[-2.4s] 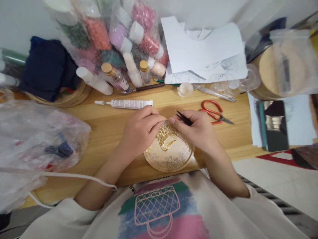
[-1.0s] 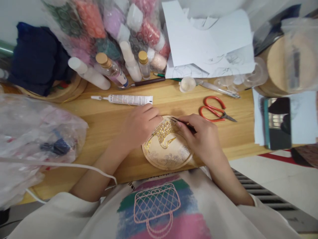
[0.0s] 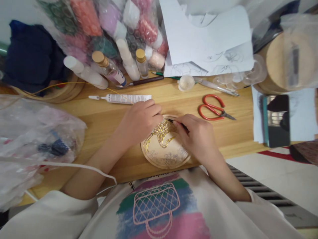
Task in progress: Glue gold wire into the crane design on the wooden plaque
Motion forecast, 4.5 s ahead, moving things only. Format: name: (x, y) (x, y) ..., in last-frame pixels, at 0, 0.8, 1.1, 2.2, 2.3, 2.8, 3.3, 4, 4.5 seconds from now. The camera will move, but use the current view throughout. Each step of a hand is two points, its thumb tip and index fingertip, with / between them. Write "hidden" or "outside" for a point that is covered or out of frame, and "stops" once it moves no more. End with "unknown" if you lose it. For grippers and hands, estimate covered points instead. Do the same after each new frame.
black tweezers: (180, 124) (177, 123) (177, 124) (189, 121) (192, 123) hidden hidden hidden hidden
thin gold wire: (112, 90) (111, 89) (111, 89) (154, 95) (148, 93) hidden hidden hidden hidden
left hand: (161, 118)/(157, 123) (162, 117)/(156, 124) (162, 117)/(155, 124) (151, 112)/(162, 106) (146, 113)/(161, 104) unknown
right hand: (176, 122)/(173, 125) (174, 122)/(172, 125) (175, 122)/(172, 126) (182, 115)/(169, 113) (181, 115)/(168, 118) unknown

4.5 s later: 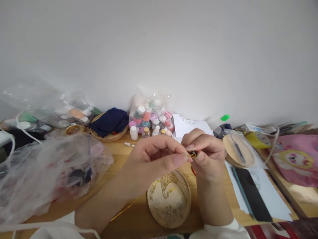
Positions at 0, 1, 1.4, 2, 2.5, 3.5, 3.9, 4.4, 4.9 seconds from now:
black tweezers: (193, 154) (195, 155) (197, 159) (191, 146) (199, 147) (199, 143) (193, 136) (192, 133) (188, 139)
thin gold wire: (191, 155) (192, 158) (193, 162) (185, 147) (186, 146) (184, 140) (179, 135) (178, 133) (177, 137)
left hand: (194, 156)/(185, 163) (195, 159)/(188, 165) (201, 163)/(186, 171) (174, 149)/(186, 152) (176, 153)/(191, 153) (176, 143)/(183, 144) (171, 132)/(174, 137) (171, 138)/(178, 137) (173, 138)/(174, 141)
right hand: (193, 154)/(190, 149) (194, 156)/(191, 150) (196, 159)/(193, 156) (189, 147)/(185, 140) (186, 147)/(186, 143) (185, 140)/(185, 140) (182, 134)/(180, 134) (180, 134)/(177, 134) (177, 137)/(178, 138)

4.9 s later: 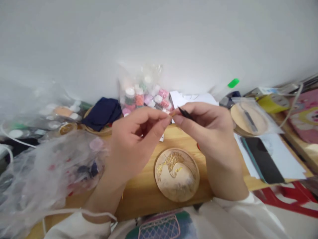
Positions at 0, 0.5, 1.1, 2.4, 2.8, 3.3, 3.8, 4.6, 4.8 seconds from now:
black tweezers: (186, 115) (190, 116) (195, 119) (187, 126) (189, 131) (193, 136) (193, 137) hidden hidden
thin gold wire: (172, 116) (173, 119) (174, 119) (185, 130) (187, 136) (189, 139) (189, 140) (191, 138) (190, 137)
left hand: (167, 118)/(169, 121) (169, 122)/(171, 129) (167, 122)/(175, 127) (176, 134)/(182, 144) (179, 137)/(185, 151) (181, 136)/(183, 154) (184, 139)/(183, 157) stops
right hand: (172, 115)/(173, 116) (173, 117)/(178, 118) (175, 120)/(180, 125) (187, 128)/(177, 124) (189, 133)/(181, 128) (196, 138)/(184, 132) (194, 136)/(182, 130) (193, 136)/(184, 131) (193, 132)/(186, 125)

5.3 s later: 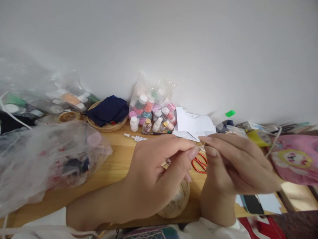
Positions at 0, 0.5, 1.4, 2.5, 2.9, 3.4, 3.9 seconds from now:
black tweezers: hidden hidden hidden hidden hidden (207, 137) (199, 147)
thin gold wire: (201, 147) (202, 150) (202, 152) (176, 167) (192, 160) (192, 136) (184, 138)
left hand: (197, 147)/(200, 170) (194, 152)/(196, 167) (193, 151)/(195, 165) (202, 152)/(199, 169) (208, 154)/(200, 169) (181, 138)/(192, 142) (180, 139)/(185, 140)
right hand: (203, 145)/(209, 136) (205, 144)/(202, 140) (207, 147)/(200, 142) (207, 147)/(200, 141) (207, 150)/(200, 143) (204, 138)/(197, 131) (194, 147)/(192, 146)

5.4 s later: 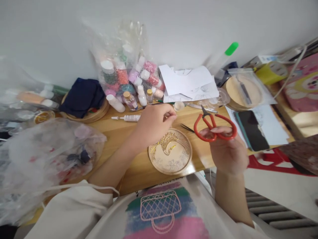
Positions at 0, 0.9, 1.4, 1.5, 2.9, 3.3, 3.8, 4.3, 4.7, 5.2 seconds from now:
thin gold wire: hidden (167, 153) (139, 140) (139, 141) (103, 187) (107, 186) (114, 183) (133, 161) (143, 144) (144, 162)
red-handled scissors: (213, 125) (191, 117) (187, 124) (186, 126) (191, 139) (192, 139) (186, 142) (182, 133) (177, 124) (178, 122)
left hand: (173, 117)/(175, 120) (188, 111)/(181, 114) (168, 100)/(161, 105) (167, 101)/(163, 106) (182, 127)/(185, 135) (181, 128)/(182, 134) (178, 121)/(181, 130) (172, 111)/(171, 118) (167, 104)/(165, 107) (167, 109)/(161, 113)
right hand: (230, 133)/(215, 132) (178, 128)/(183, 117) (180, 127)/(178, 127) (176, 129)/(176, 128) (181, 140)/(183, 134) (181, 139)/(184, 135) (175, 138)/(177, 133) (173, 133)/(173, 131) (169, 124)/(170, 129) (167, 123)/(175, 132)

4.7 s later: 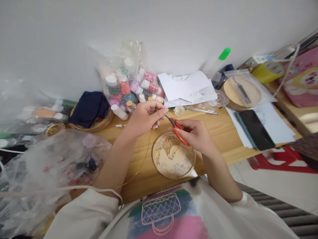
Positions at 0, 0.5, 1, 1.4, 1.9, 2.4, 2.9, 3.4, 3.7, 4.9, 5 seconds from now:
thin gold wire: (148, 149) (149, 167) (146, 161) (147, 154) (139, 158) stops
red-handled scissors: (177, 129) (176, 129) (194, 132) (208, 128) (215, 129) stops
white glue tube: (129, 125) (129, 125) (129, 125) (129, 125) (129, 125) (145, 124) (162, 129) (179, 126) (197, 115) (179, 119) (179, 119)
small white glue cap: (119, 125) (119, 125) (119, 125) (121, 125) (123, 125) (126, 125) (136, 135) (153, 135) (157, 127) (158, 131) (158, 132)
left hand: (167, 111)/(166, 113) (168, 115)/(163, 118) (160, 114)/(156, 120) (143, 121)/(143, 124) (129, 127)/(130, 129) (144, 138)/(146, 141) (139, 134)/(139, 138) (158, 137)/(155, 140) (163, 129)/(158, 130) (166, 132)/(165, 133) (166, 132)/(165, 132)
right hand: (171, 129)/(172, 134) (169, 128)/(178, 136) (189, 133)/(198, 140) (210, 129)/(209, 132) (170, 126)/(171, 125) (154, 126)/(150, 121) (172, 131)/(169, 124) (176, 121)/(171, 124) (196, 105)/(191, 114) (174, 115)/(178, 123) (174, 116)/(178, 124)

